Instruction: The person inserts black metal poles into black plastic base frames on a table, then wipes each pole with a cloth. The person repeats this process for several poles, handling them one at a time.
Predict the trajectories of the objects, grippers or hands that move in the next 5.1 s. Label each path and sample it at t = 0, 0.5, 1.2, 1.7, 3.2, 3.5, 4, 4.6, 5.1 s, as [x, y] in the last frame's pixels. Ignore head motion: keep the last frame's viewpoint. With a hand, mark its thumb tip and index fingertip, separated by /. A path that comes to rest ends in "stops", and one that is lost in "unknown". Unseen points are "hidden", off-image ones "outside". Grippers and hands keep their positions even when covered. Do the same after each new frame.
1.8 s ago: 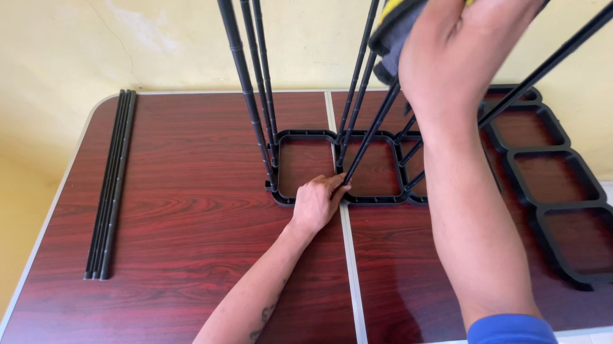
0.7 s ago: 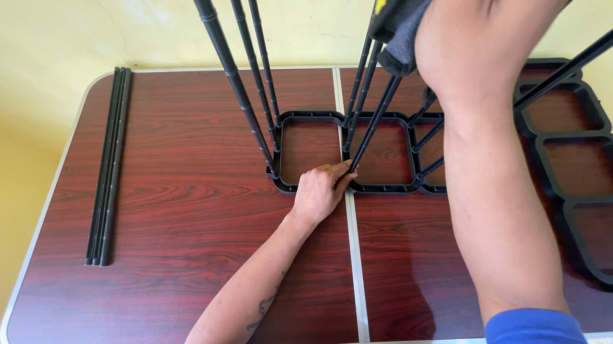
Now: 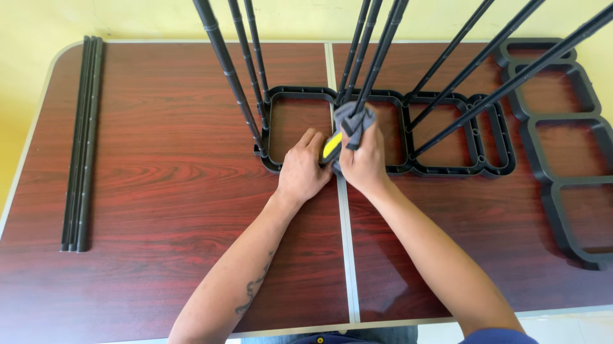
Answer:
gray and yellow cloth: [349, 130] [339, 148] [343, 165] [361, 150] [383, 155] [375, 155] [351, 153] [342, 168] [338, 166]
black base frame with upright poles: [385, 132] [384, 129] [382, 126] [380, 132] [370, 124] [370, 124] [376, 129] [379, 141] [377, 142]
left hand: [330, 160]/[326, 142] [308, 142]/[319, 123] [330, 142]/[335, 126] [329, 142]/[330, 123] [370, 164]/[351, 139] [365, 155]/[353, 141] [325, 146]/[323, 122] [322, 147]/[323, 118] [327, 151]/[321, 123]
right hand: [345, 126]/[349, 112] [333, 145]/[337, 132] [342, 158]/[341, 132] [351, 145]/[357, 133] [389, 142]/[375, 116] [358, 145]/[366, 125] [347, 141]/[355, 130] [337, 154]/[344, 145] [335, 153]/[339, 142]

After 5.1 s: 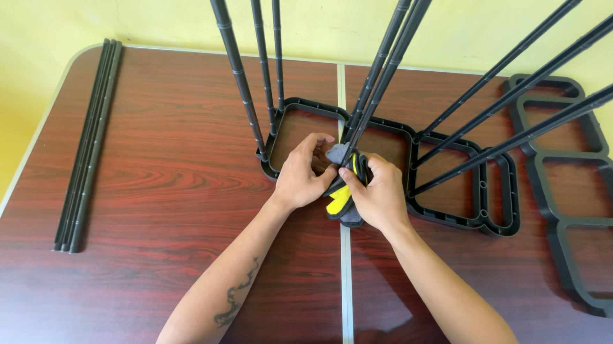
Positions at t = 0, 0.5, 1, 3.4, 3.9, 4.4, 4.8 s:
gray and yellow cloth: [345, 183] [391, 169] [355, 198] [284, 222] [282, 225] [292, 237] [308, 203]
black base frame with upright poles: [385, 162] [385, 160] [358, 146] [380, 154] stops
left hand: [335, 167]/[330, 139] [332, 157]/[320, 133] [299, 176]/[283, 167] unknown
right hand: [343, 171]/[347, 159] [383, 174]/[386, 140] [356, 191]/[353, 169] [279, 212]/[283, 198] [277, 218]/[282, 200] [288, 232]/[291, 209] [312, 205]/[317, 193]

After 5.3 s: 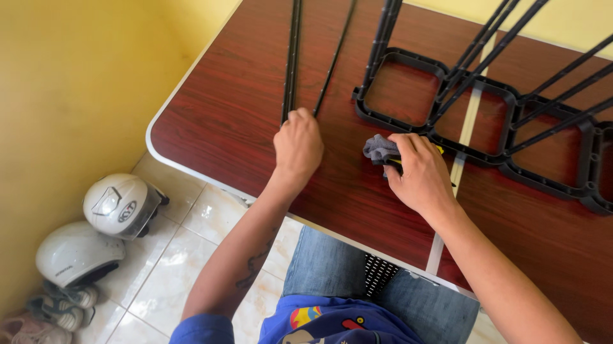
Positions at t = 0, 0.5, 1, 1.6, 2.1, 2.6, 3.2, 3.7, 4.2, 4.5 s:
gray and yellow cloth: [385, 153] [460, 146] [592, 195] [547, 148] [525, 144] [534, 145] [498, 141] [484, 148] [548, 147] [494, 147]
black metal pole: [334, 57] [244, 31] outside outside outside outside outside outside outside outside
left hand: [306, 128]/[303, 122] [277, 108]/[277, 78] [529, 176]/[536, 176] [471, 163]/[473, 162] [471, 162]/[466, 166] [469, 161]/[474, 162] [471, 164]/[476, 155] [466, 166]/[469, 158] [471, 168]/[475, 167] [469, 164]/[464, 154]
right hand: [389, 169]/[392, 141] [458, 152]/[485, 133] [568, 199]/outside [517, 150]/[539, 136] [496, 147]/[501, 135] [503, 149]/[517, 134] [491, 153]/[523, 127] [475, 167]/[497, 137] [542, 161]/[582, 135] [499, 175]/[514, 151]

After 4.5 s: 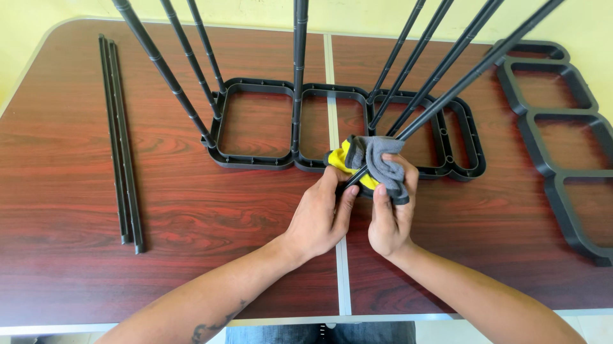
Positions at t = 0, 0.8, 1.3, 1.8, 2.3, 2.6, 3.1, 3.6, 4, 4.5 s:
gray and yellow cloth: [370, 163] [374, 161] [373, 169] [416, 154] [379, 166] [432, 146] [378, 165] [423, 136] [387, 165] [441, 128]
black metal pole: [445, 100] [441, 89] [427, 100] [458, 111] [424, 106] [477, 107] [447, 100] [468, 104] [464, 116] [473, 106]
left hand: [355, 189]/[348, 180] [356, 183]/[351, 179] [352, 181]/[355, 188] [357, 186]/[351, 213] [355, 182]/[349, 205] [363, 186]/[353, 212] [361, 187]/[359, 189] [350, 181]/[347, 174] [347, 183]/[353, 163] [359, 181]/[353, 167]
right hand: [384, 188]/[387, 162] [380, 162]/[370, 157] [378, 167]/[370, 164] [425, 146]/[417, 132] [386, 165]/[375, 160] [450, 137]/[436, 119] [376, 172]/[379, 150] [407, 136]/[410, 121] [369, 169]/[367, 156] [423, 125]/[430, 115]

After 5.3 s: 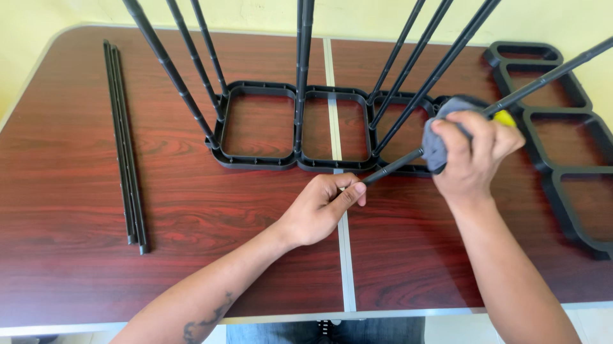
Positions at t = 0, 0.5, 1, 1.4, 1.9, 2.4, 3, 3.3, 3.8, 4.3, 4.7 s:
gray and yellow cloth: [452, 132] [399, 158] [450, 134] [408, 158] [448, 134] [419, 151] [424, 153] [402, 158] [433, 145] [429, 147] [436, 141]
black metal pole: [474, 119] [458, 113] [471, 117] [457, 112] [475, 118] [471, 124] [476, 124] [467, 114] [454, 130] [442, 138] [436, 141]
left hand: [363, 186]/[360, 207] [358, 179]/[365, 215] [362, 189]/[367, 212] [373, 200]/[377, 190] [339, 190]/[367, 147] [360, 189]/[376, 159] [358, 189]/[370, 181] [365, 187]/[355, 194] [362, 188]/[356, 211] [366, 186]/[360, 213] [369, 187]/[376, 208]
right hand: [428, 133]/[432, 126] [371, 166]/[371, 163] [424, 133]/[430, 128] [385, 162]/[383, 160] [427, 130]/[432, 126] [390, 153]/[389, 150] [392, 153]/[398, 150] [375, 167]/[376, 164] [403, 146]/[410, 144] [400, 146]/[408, 143] [414, 135]/[423, 134]

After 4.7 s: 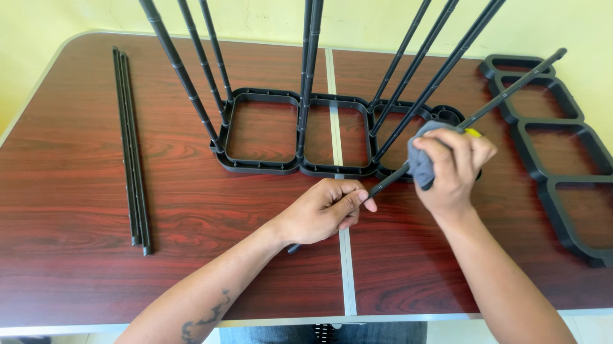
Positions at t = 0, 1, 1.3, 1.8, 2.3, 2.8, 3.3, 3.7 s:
gray and yellow cloth: [431, 148] [421, 156] [416, 164] [427, 160] [400, 152] [412, 157] [402, 162] [447, 150]
black metal pole: [431, 148] [424, 146] [433, 131] [446, 131] [429, 118] [463, 125] [449, 123] [465, 115]
left hand: [367, 192]/[374, 213] [332, 189]/[367, 156] [342, 196]/[373, 154] [349, 196]/[384, 160] [340, 197]/[369, 154] [359, 210]/[383, 169] [362, 195]/[384, 180] [359, 196]/[382, 179]
right hand: [410, 142]/[418, 142] [421, 161]/[419, 141] [407, 163]/[428, 143] [444, 141]/[433, 129] [429, 162]/[421, 129] [437, 146]/[437, 128] [412, 164]/[417, 139] [452, 144]/[458, 133]

